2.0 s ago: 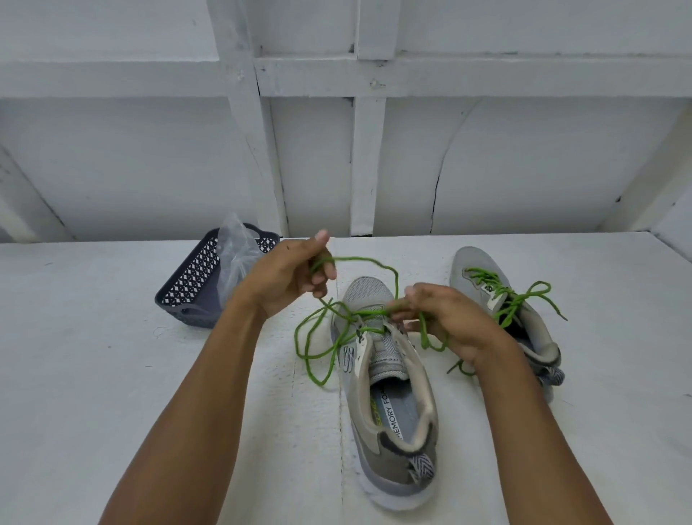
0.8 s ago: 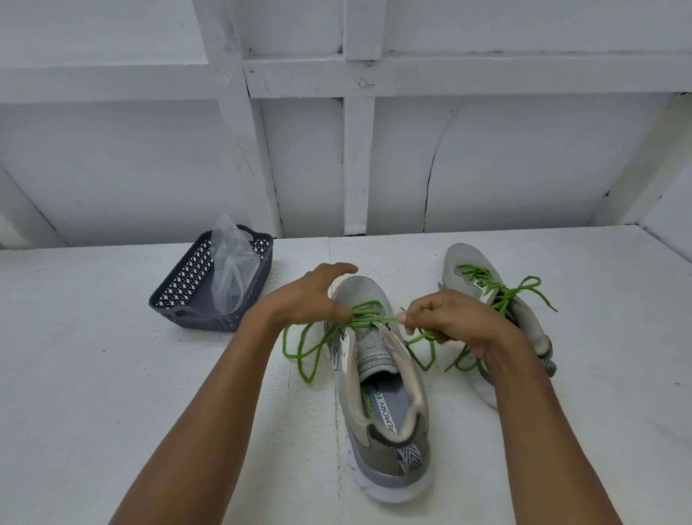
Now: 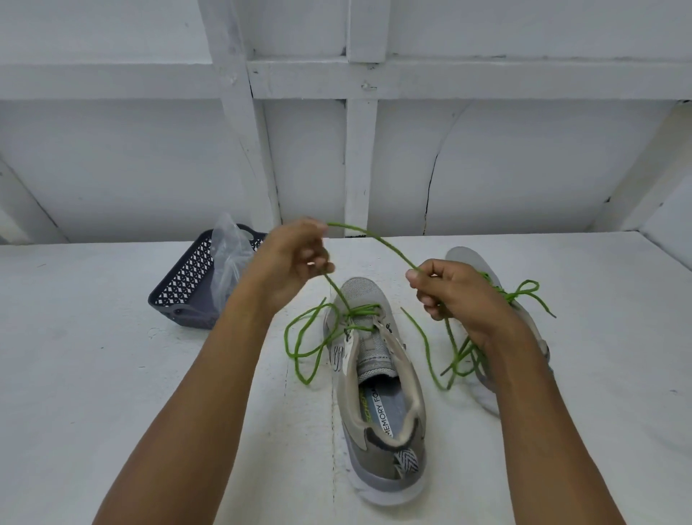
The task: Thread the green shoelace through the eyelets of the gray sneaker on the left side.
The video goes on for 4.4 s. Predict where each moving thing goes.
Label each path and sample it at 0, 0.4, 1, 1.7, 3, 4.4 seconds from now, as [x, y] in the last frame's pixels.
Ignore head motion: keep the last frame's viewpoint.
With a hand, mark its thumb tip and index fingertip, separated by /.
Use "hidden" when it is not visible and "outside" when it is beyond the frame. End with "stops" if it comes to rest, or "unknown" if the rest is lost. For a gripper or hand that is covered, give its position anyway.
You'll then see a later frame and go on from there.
green shoelace: [351, 311] [352, 309] [352, 305] [354, 319] [373, 328] [368, 314]
left hand: [329, 232]/[318, 240] [334, 261]/[321, 231] [310, 264]/[306, 270] [375, 303]/[376, 293] [381, 313]/[378, 316] [372, 330]/[350, 304]
right hand: [405, 271]/[417, 287] [397, 270]/[394, 293] [409, 282]/[397, 297] [368, 285]/[378, 313] [405, 322]/[394, 326] [390, 323]/[403, 339]

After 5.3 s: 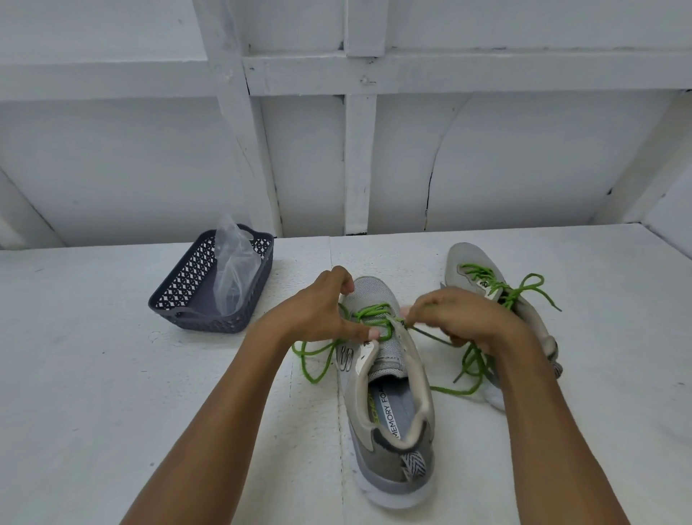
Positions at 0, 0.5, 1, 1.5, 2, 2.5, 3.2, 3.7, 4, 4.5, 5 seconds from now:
green shoelace: [375, 318] [377, 318] [370, 315] [365, 315] [340, 336] [346, 333] [360, 320] stops
left hand: [378, 333]/[355, 291] [370, 322]/[366, 317] [343, 300]/[342, 305] [332, 291]/[333, 294] [308, 302]/[304, 299] [324, 286]/[327, 286] [347, 322]/[350, 324] [343, 315]/[344, 319] [347, 318]/[348, 321] [347, 319]/[346, 324] [352, 322]/[350, 327]
right hand: [400, 310]/[414, 328] [403, 306]/[409, 320] [392, 308]/[402, 327] [380, 293]/[380, 289] [377, 317]/[372, 323] [382, 325]/[372, 330] [413, 312]/[405, 311] [376, 324]/[370, 331] [366, 332]/[355, 324] [365, 333]/[354, 325] [360, 331]/[354, 325]

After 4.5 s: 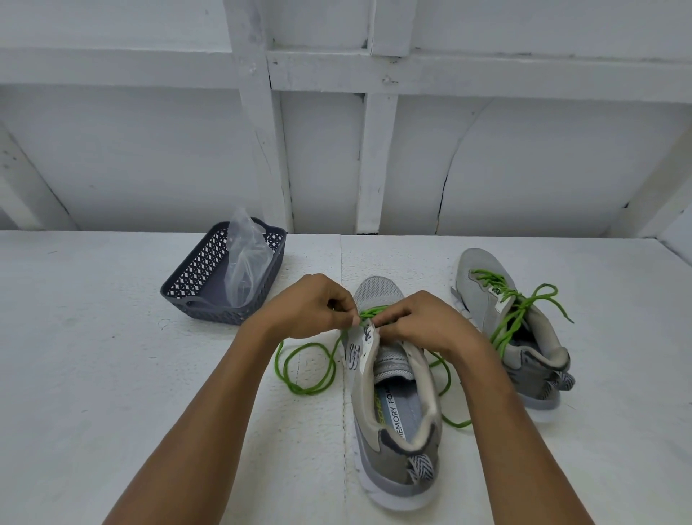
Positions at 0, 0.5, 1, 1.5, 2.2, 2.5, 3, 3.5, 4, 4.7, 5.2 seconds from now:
green shoelace: [368, 316] [367, 316] [381, 315] [371, 314] [389, 316] [396, 322] [403, 325] [406, 328] [398, 320] [379, 313] [378, 315]
left hand: [357, 318]/[355, 322] [361, 321]/[360, 326] [374, 323]/[378, 299] [370, 324]/[378, 297] [363, 324]/[371, 291] [363, 323]/[371, 290] [363, 324]/[371, 290] [363, 324]/[374, 295] [388, 320]/[395, 314] [392, 291]/[393, 295] [384, 273]/[377, 284]
right hand: [374, 332]/[363, 324] [369, 330]/[364, 324] [402, 294]/[395, 302] [372, 325]/[368, 329] [418, 262]/[424, 277] [410, 317]/[427, 334] [409, 326]/[426, 345] [402, 297]/[411, 311] [409, 318]/[431, 324] [394, 322]/[405, 328] [402, 322]/[415, 327]

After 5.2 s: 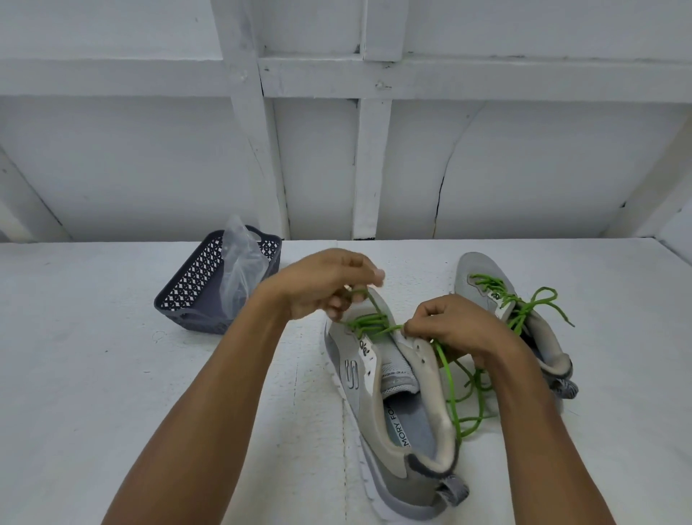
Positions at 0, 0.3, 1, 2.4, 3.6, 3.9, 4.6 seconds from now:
green shoelace: [376, 325] [377, 325] [380, 323] [388, 315] [404, 298] [395, 317] [373, 311]
left hand: [381, 282]/[374, 293] [378, 276]/[376, 283] [384, 261]/[381, 269] [395, 241]/[400, 253] [408, 334]/[410, 335] [388, 307]/[386, 320] [276, 223]/[276, 227]
right hand: [400, 330]/[414, 336] [397, 331]/[410, 336] [403, 330]/[414, 335] [402, 278]/[401, 269] [441, 285]/[436, 290] [432, 287]/[412, 287] [419, 303]/[414, 302]

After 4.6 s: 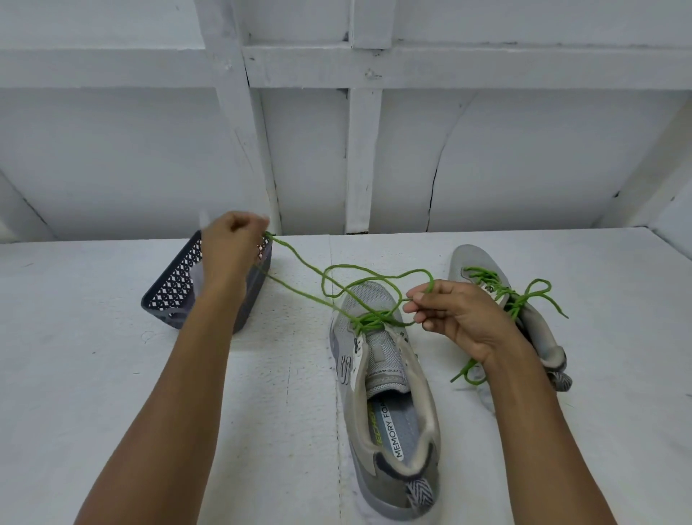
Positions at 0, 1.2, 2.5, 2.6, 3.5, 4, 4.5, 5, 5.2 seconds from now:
green shoelace: [365, 306] [391, 310] [370, 322] [371, 322] [357, 324] [360, 324] [380, 322] stops
left hand: [265, 218]/[265, 223] [388, 333]/[389, 329] [343, 347]/[333, 353] [358, 289]/[356, 300] [328, 298]/[315, 314] [321, 331]/[317, 330] [376, 314]/[365, 316] [357, 302]/[361, 309] [344, 294]/[349, 291]
right hand: [412, 298]/[408, 297] [406, 324]/[405, 321] [405, 328]/[412, 325] [405, 329]/[412, 324] [408, 330]/[415, 338] [402, 324]/[401, 328] [391, 280]/[391, 280] [419, 255]/[407, 261] [420, 257]/[409, 256]

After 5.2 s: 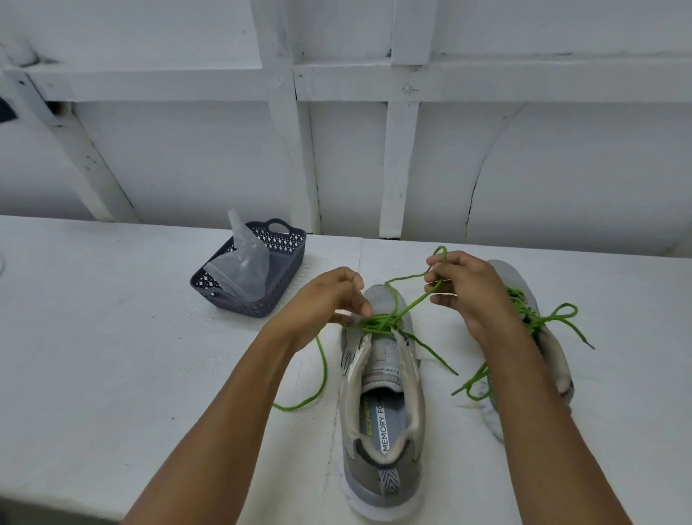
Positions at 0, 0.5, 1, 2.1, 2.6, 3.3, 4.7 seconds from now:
green shoelace: [389, 319] [400, 319] [390, 310] [385, 320] [389, 319] [393, 320] [410, 319]
left hand: [358, 293]/[362, 291] [405, 309]/[397, 301] [389, 284]/[386, 293] [406, 267]/[421, 258] [385, 295]/[390, 289] [381, 305]/[385, 307] [388, 345]/[397, 339]
right hand: [437, 267]/[425, 264] [440, 229]/[421, 234] [453, 217]/[433, 217] [395, 298]/[398, 302] [428, 295]/[422, 301] [436, 307]/[429, 311] [412, 327]/[405, 332]

